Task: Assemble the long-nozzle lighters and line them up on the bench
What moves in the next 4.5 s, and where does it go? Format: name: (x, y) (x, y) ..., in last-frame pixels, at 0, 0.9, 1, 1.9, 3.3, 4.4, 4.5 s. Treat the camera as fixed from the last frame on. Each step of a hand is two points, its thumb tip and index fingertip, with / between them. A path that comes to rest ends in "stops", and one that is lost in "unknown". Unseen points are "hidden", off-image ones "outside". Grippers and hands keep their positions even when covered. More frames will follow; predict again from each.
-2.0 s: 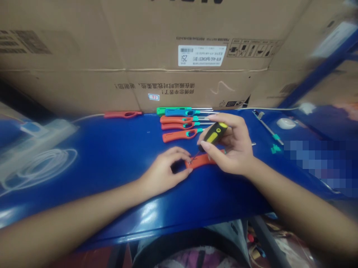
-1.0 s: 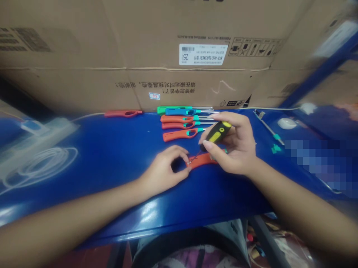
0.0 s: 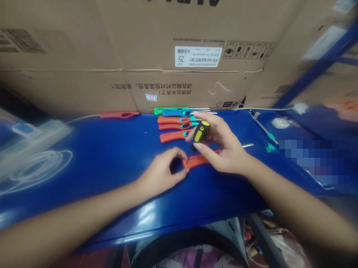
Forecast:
black and yellow screwdriver: (200, 135) (200, 147) (198, 144) (204, 139) (205, 137) (196, 138) (202, 138)
orange long-nozzle lighter: (204, 159) (194, 162) (199, 159) (201, 160) (206, 158) stops
right hand: (195, 150)/(194, 117) (197, 151)/(182, 134) (204, 145)/(180, 130) (196, 145)/(188, 130) (195, 140)/(189, 128) (195, 142)/(183, 126) (192, 146)/(186, 129)

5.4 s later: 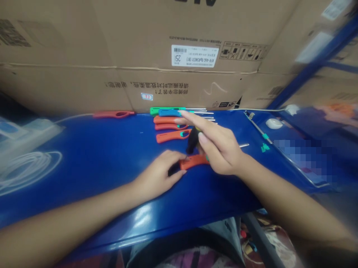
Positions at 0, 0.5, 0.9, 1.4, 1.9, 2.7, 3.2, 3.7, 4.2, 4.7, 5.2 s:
black and yellow screwdriver: (192, 140) (191, 140) (189, 141) (190, 150) (196, 146) (234, 118) (235, 124) (235, 129) stops
orange long-nozzle lighter: (201, 159) (200, 159) (201, 160) (191, 165) (193, 164) (196, 159) (181, 133) stops
orange long-nozzle lighter: (181, 134) (181, 134) (181, 134) (181, 134) (181, 134) (181, 134) (181, 134) (188, 127) (184, 126) (183, 127) (181, 126)
left hand: (185, 170)/(189, 162) (184, 170)/(189, 162) (186, 171)/(189, 163) (185, 171)/(187, 166) (185, 172)/(188, 165) (178, 167)/(179, 161) (167, 137)/(164, 136) (171, 136)/(172, 127) (169, 134)/(170, 126) (168, 129)/(166, 115) (120, 119)/(116, 122)
right hand: (199, 139)/(178, 122) (194, 141)/(175, 126) (193, 141)/(176, 128) (184, 157)/(176, 143) (182, 153)/(182, 142) (228, 119)/(225, 119) (232, 134)/(224, 126) (207, 131)/(202, 120) (201, 129)/(198, 126) (203, 131)/(198, 124) (198, 142)/(193, 141)

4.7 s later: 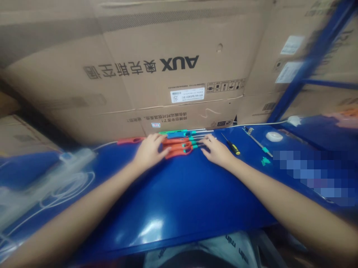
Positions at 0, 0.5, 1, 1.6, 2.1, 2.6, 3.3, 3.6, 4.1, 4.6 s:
red lighter casing half: (130, 140) (135, 141) (141, 168) (199, 166) (188, 168) (184, 168) (190, 177) (187, 174) (187, 173) (189, 177)
red lighter casing half: (130, 141) (135, 143) (141, 169) (200, 163) (188, 165) (182, 162) (182, 164) (184, 164) stops
left hand: (171, 149)/(169, 138) (135, 144)/(132, 146) (137, 173)/(134, 178) (198, 177)/(190, 174) (177, 175)/(179, 161) (175, 172)/(176, 160) (174, 170)/(176, 160) (177, 178)/(183, 166) (171, 176)/(184, 169) (170, 178)/(185, 172)
right hand: (202, 148)/(197, 143) (197, 159)/(193, 158) (197, 161)/(193, 161) (199, 176)/(200, 170) (199, 174)/(205, 167) (196, 162)/(201, 163) (202, 168)/(210, 171) (196, 170)/(205, 169) (235, 135)/(238, 133) (246, 133)/(247, 132)

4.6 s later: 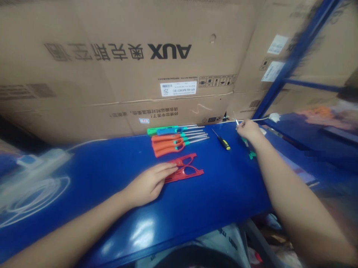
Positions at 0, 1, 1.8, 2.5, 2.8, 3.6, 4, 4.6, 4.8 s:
red lighter casing half: (183, 175) (170, 175) (168, 175) (168, 175) (168, 176) (168, 176) (167, 175) (170, 178) (169, 178)
red lighter casing half: (180, 161) (166, 162) stops
metal nozzle assembly with green collar: (244, 136) (185, 160) (188, 168) (189, 169) (188, 168) (188, 170) (188, 170) (182, 177) (181, 175)
left hand: (163, 177)/(178, 170) (167, 181)/(173, 171) (161, 175)/(166, 166) (163, 177)/(168, 173) (164, 176)/(168, 172) (164, 176)/(167, 174) (164, 175)/(168, 174) (166, 178)/(170, 175) (166, 178)/(171, 176)
right hand: (237, 129)/(237, 128) (187, 160)/(191, 166) (189, 170)/(191, 169) (194, 168)/(193, 172) (192, 167)/(192, 171) (192, 169)/(193, 172) (191, 168)/(195, 172) (182, 180)/(181, 181) (183, 175)/(185, 176)

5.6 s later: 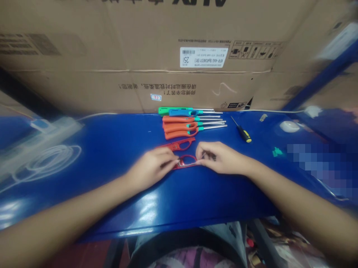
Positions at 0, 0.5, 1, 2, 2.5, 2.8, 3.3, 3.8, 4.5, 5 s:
left hand: (178, 162)/(182, 161) (178, 165)/(179, 165) (178, 170)/(183, 160) (181, 170)/(188, 158) (182, 170)/(189, 163) (183, 171)/(189, 164) (180, 172)/(184, 167) (181, 169)/(183, 167) (176, 170)/(188, 168) (177, 169)/(187, 166)
right hand: (195, 164)/(200, 162) (196, 167)/(197, 166) (198, 167)/(199, 166) (193, 159)/(192, 161) (196, 160)/(197, 163) (197, 160)/(196, 164) (191, 162)/(193, 162) (192, 161)/(194, 163) (198, 169)/(199, 170) (195, 166)/(190, 164)

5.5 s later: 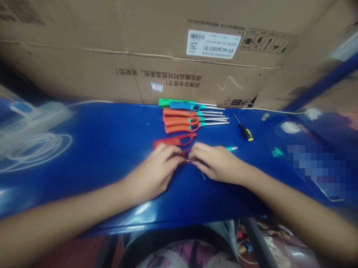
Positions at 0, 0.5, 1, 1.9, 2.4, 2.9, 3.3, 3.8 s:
metal nozzle assembly with green collar: (192, 160) (191, 160) (192, 160) (204, 157) (214, 158) (214, 158) (212, 158) (212, 159)
small green plastic trigger: (277, 152) (277, 152) (277, 152) (277, 152) (277, 152) (276, 149) (221, 149) (213, 137)
right hand: (194, 162)/(190, 161) (195, 160)/(193, 161) (196, 158)/(193, 161) (201, 149)/(194, 149) (269, 145)/(270, 141) (269, 148)/(268, 142) (221, 143)/(216, 145) (214, 140)/(209, 137)

